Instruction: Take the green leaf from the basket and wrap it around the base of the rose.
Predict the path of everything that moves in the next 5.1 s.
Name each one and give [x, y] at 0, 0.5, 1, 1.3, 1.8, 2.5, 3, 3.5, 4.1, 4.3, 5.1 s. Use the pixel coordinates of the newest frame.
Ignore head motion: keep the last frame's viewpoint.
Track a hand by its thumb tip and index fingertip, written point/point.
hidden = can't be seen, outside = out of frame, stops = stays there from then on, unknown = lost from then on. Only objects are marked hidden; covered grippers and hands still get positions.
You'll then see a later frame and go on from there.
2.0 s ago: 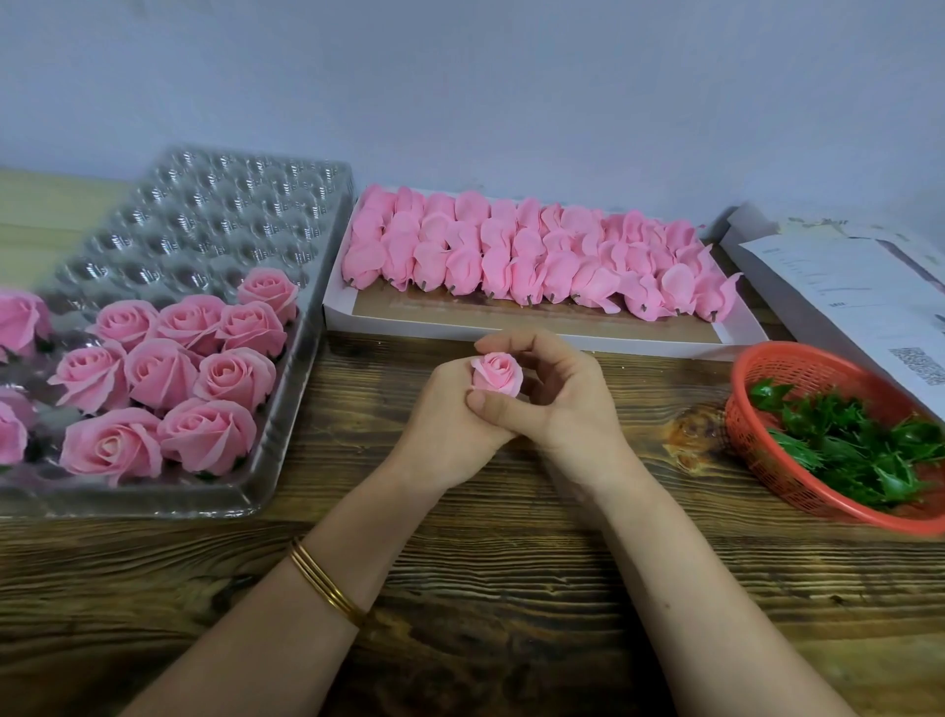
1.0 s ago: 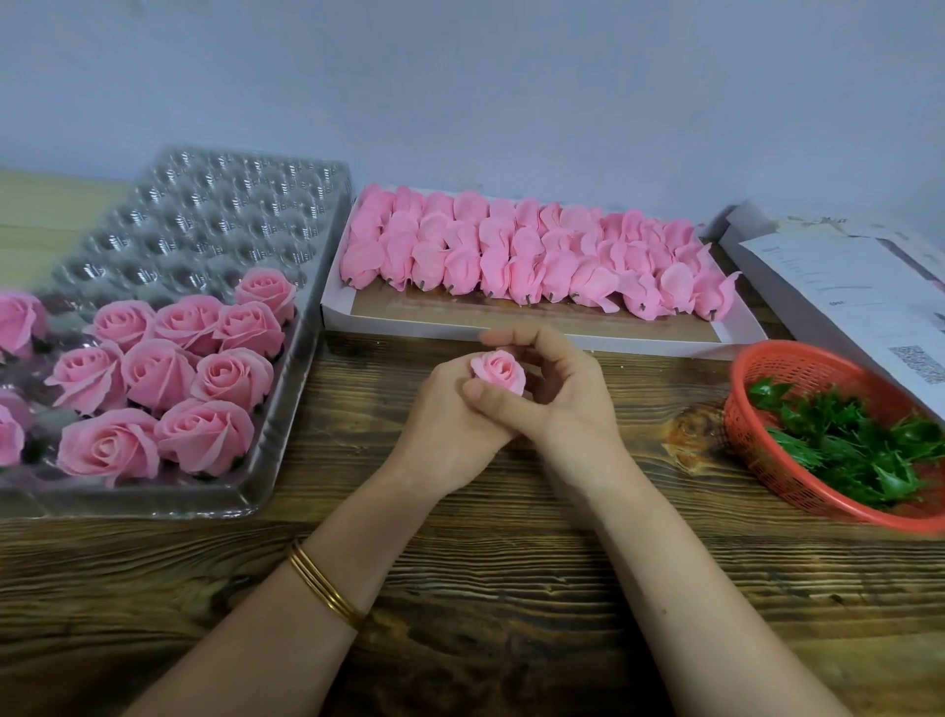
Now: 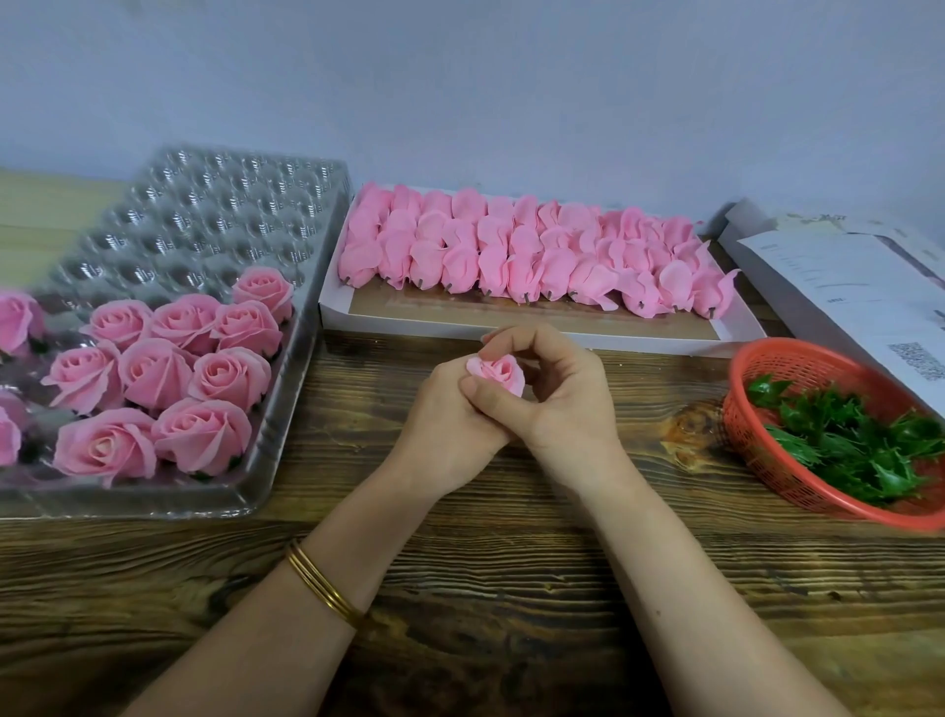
pink rose with green base: [498, 375] [505, 390] [503, 389] [501, 387] [498, 383] [492, 387] [487, 375] [493, 377] [524, 435] [523, 423] [519, 393]
left hand: [528, 398]/[534, 380] [542, 423]/[533, 398] [545, 430]/[533, 414] [543, 429]/[541, 398] [535, 423]/[534, 408] [537, 419]/[552, 391] [535, 407]/[539, 370] [544, 426]/[526, 412] [571, 492]/[551, 467] [567, 488]/[552, 462] [556, 473]/[577, 408]
right hand: [464, 387]/[482, 360] [507, 363]/[506, 355] [500, 386]/[494, 358] [495, 389]/[484, 356] [518, 349]/[510, 331] [482, 376]/[488, 356] [479, 370]/[484, 340] [509, 353]/[497, 337] [509, 396]/[493, 393] [499, 410]/[479, 402] [477, 413]/[457, 369]

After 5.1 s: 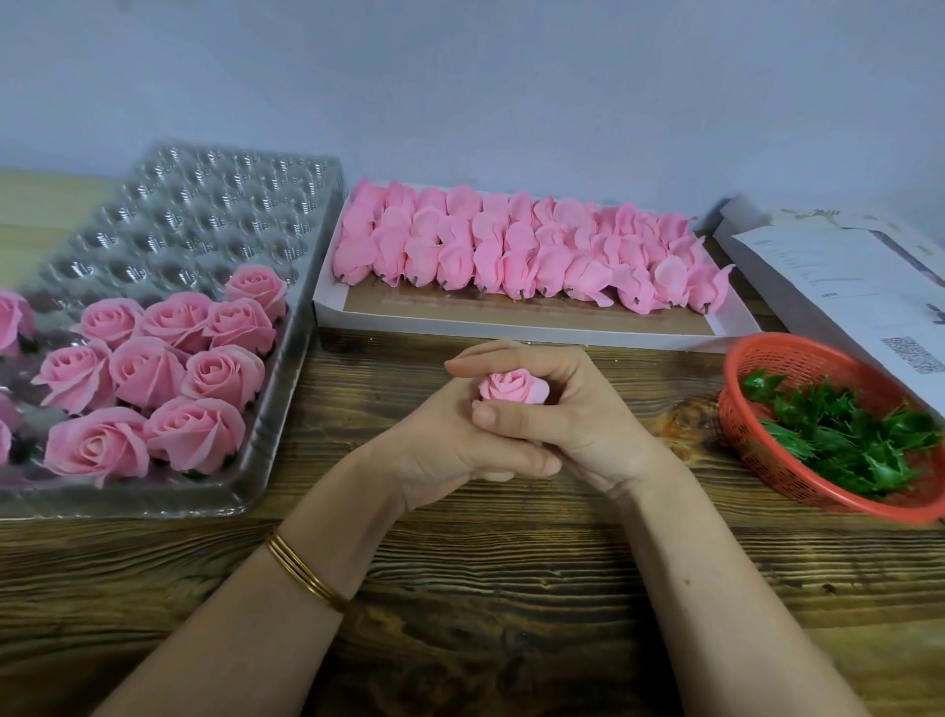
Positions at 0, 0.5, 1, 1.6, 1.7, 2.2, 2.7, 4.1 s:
pink rose with green base: [514, 389] [508, 397] [496, 392] [503, 377] [502, 376] [494, 377] [488, 371] [462, 345]
left hand: [551, 469]/[573, 404] [545, 455]/[528, 439] [544, 419]/[548, 382] [532, 419]/[537, 402] [532, 417]/[536, 404] [537, 399]/[536, 383] [532, 390]/[528, 365] [508, 364]/[497, 353]
right hand: [472, 410]/[452, 365] [510, 349]/[480, 344] [481, 380]/[494, 367] [463, 393]/[484, 367] [462, 395]/[482, 366] [514, 329]/[498, 330] [504, 346]/[490, 341] [456, 398]/[460, 351]

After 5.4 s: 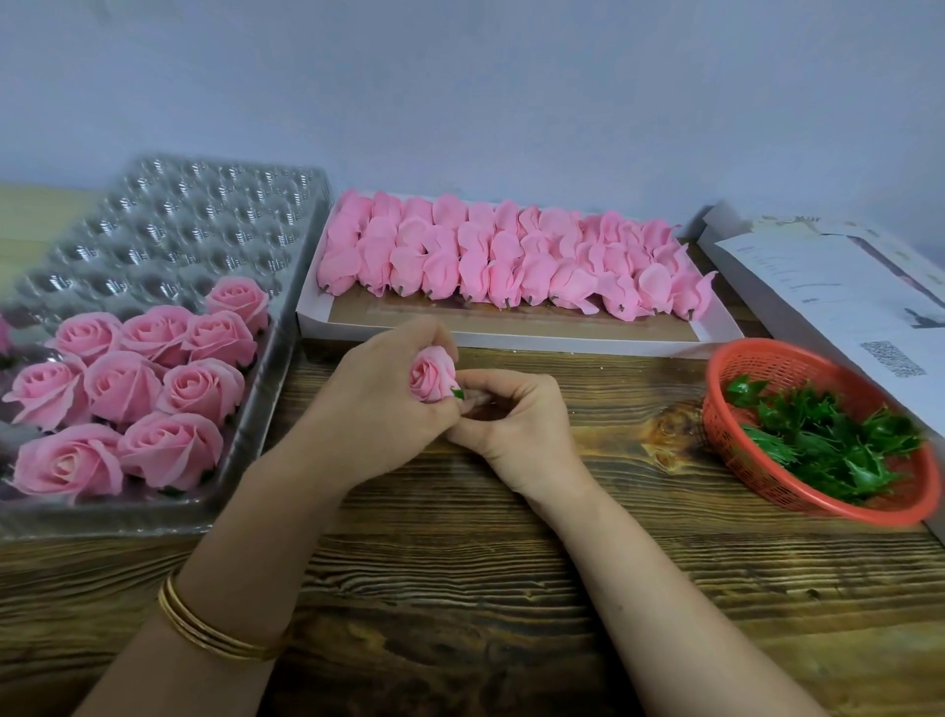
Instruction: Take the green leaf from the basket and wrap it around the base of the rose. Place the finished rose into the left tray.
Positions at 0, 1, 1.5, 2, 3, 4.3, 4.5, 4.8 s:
pink rose with green base: [434, 375] [442, 386] [367, 369] hidden hidden hidden hidden hidden
left hand: [466, 404]/[456, 366] [457, 396]/[457, 380] [395, 372]/[390, 363] unknown

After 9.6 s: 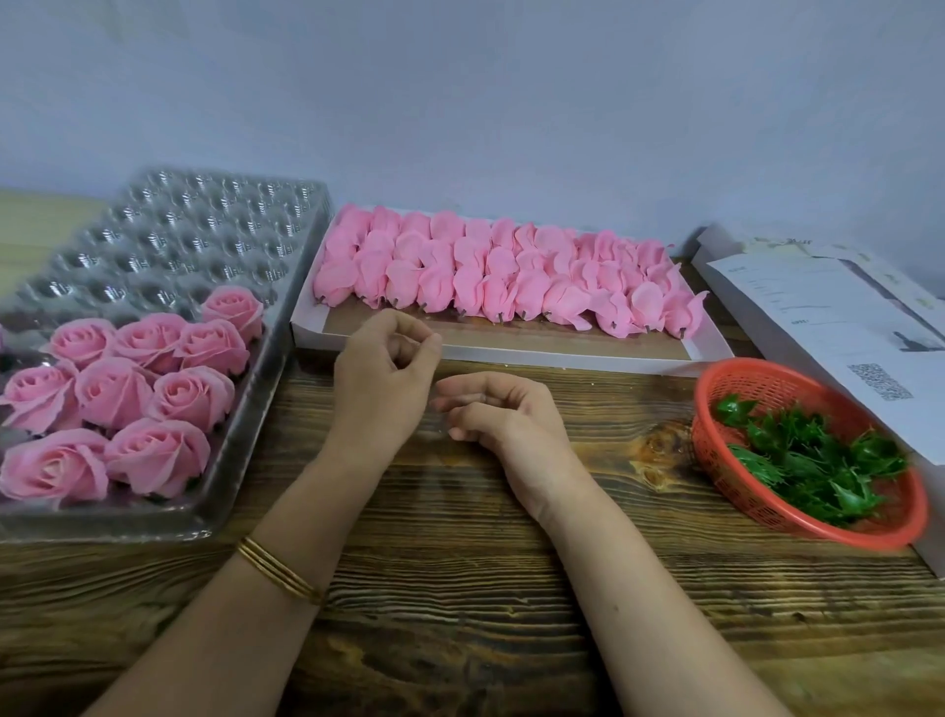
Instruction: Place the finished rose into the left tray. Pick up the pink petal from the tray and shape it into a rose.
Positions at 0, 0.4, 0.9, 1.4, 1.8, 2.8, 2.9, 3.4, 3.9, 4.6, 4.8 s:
pink rose bud with loose petals: [682, 315] [682, 315] [678, 316] [676, 317] [675, 315] [673, 304] [674, 303] [676, 304] [701, 277] [588, 245] [530, 275]
left hand: [435, 335]/[434, 343] [449, 356]/[446, 359] [451, 364]/[448, 363] [451, 358]/[449, 360] [451, 360]/[450, 358] [452, 363]/[450, 361] [452, 365]/[450, 361] [451, 364]/[450, 359] [451, 363]/[450, 359] [455, 363]/[454, 359] [461, 359]/[459, 357]
right hand: [454, 422]/[434, 393] [526, 365]/[518, 351] [641, 292]/[637, 283] [674, 304]/[686, 304] [679, 306]/[698, 308] [678, 323]/[694, 309] [679, 324]/[696, 308] [679, 292]/[699, 306] [710, 269]/[727, 296] [597, 251]/[612, 263] [527, 275]/[547, 291]

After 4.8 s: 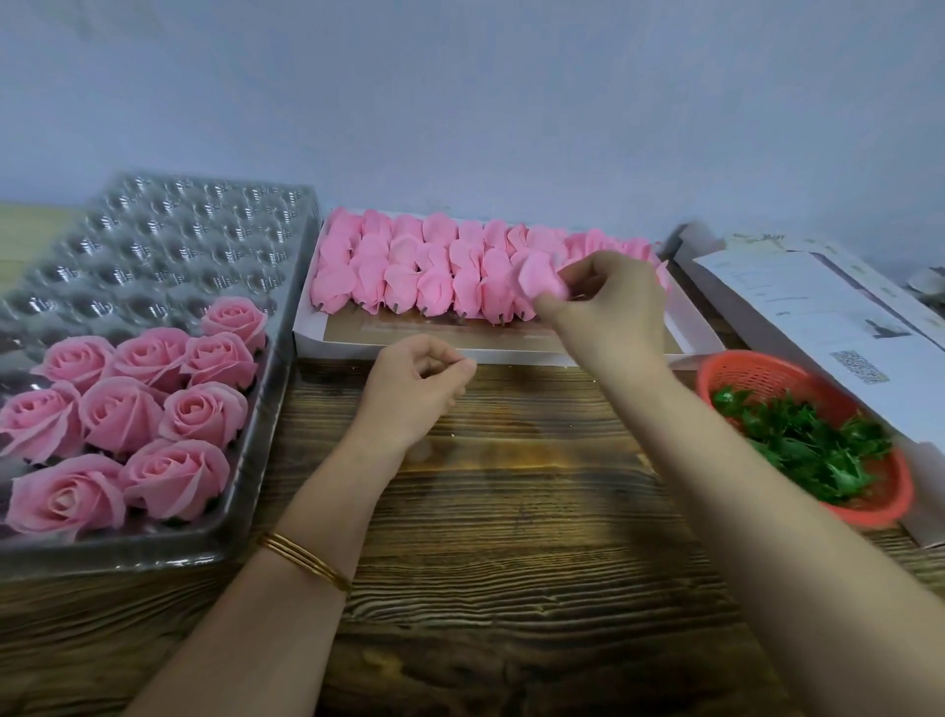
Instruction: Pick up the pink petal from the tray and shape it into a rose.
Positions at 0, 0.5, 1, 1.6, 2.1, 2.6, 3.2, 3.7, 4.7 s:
pink rose bud with loose petals: [539, 278] [464, 325] [460, 341] [447, 345] [438, 347] [442, 345] [446, 352] [460, 369] [443, 356]
left hand: [470, 362]/[469, 361] [500, 344]/[510, 336] [500, 350]/[511, 342] [500, 355]/[499, 353] [502, 360]/[495, 353] [508, 359]/[498, 356] [507, 351]/[490, 363] [498, 382]/[489, 381] [503, 358]/[479, 355]
right hand: [534, 277]/[553, 293] [463, 355]/[481, 338] [467, 371]/[471, 356] [460, 387]/[447, 363] [441, 405]/[441, 365] [448, 384]/[442, 377] [487, 370]/[448, 372] [465, 357]/[448, 367] [483, 406]/[455, 374]

